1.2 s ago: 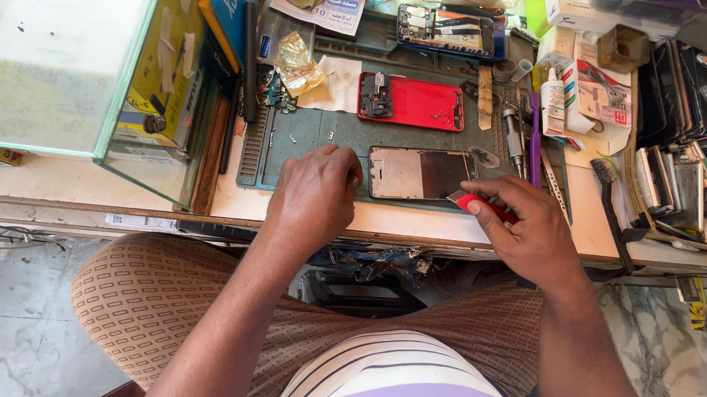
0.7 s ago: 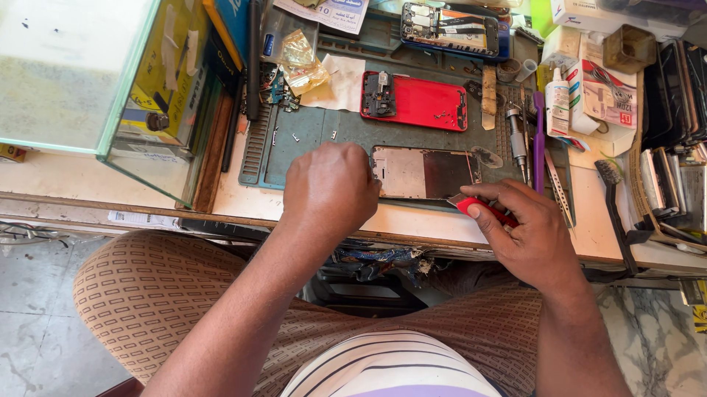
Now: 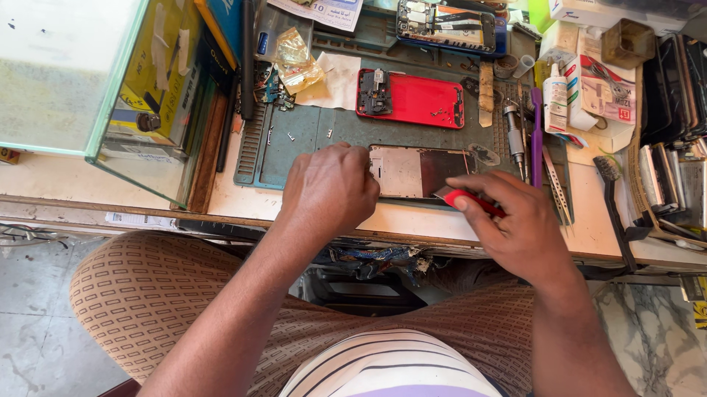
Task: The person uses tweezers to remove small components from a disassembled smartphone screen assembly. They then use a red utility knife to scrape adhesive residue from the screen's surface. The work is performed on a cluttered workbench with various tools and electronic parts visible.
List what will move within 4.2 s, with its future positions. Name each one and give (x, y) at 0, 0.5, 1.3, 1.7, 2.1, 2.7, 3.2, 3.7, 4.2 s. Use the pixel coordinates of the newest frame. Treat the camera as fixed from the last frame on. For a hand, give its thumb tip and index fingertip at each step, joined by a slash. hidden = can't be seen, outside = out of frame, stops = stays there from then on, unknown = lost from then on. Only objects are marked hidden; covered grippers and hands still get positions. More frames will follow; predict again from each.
red utility knife: (464, 200) (396, 158) (417, 223) (426, 240) (462, 218) (520, 180) (511, 179) (506, 179) (501, 182)
left hand: (360, 176)/(355, 176) (365, 211)/(351, 214) (352, 213)/(337, 204) (352, 210)/(341, 196) (222, 267)/(219, 261) (53, 181)/(15, 184) (34, 138)/(22, 150) (31, 141)/(11, 152) (5, 188)/outside
right hand: (455, 201)/(455, 180) (376, 164)/(393, 157) (389, 244)/(398, 230) (395, 256)/(398, 239) (427, 225)/(432, 203) (498, 178)/(511, 153) (496, 175)/(507, 151) (493, 178)/(505, 149) (488, 181)/(499, 153)

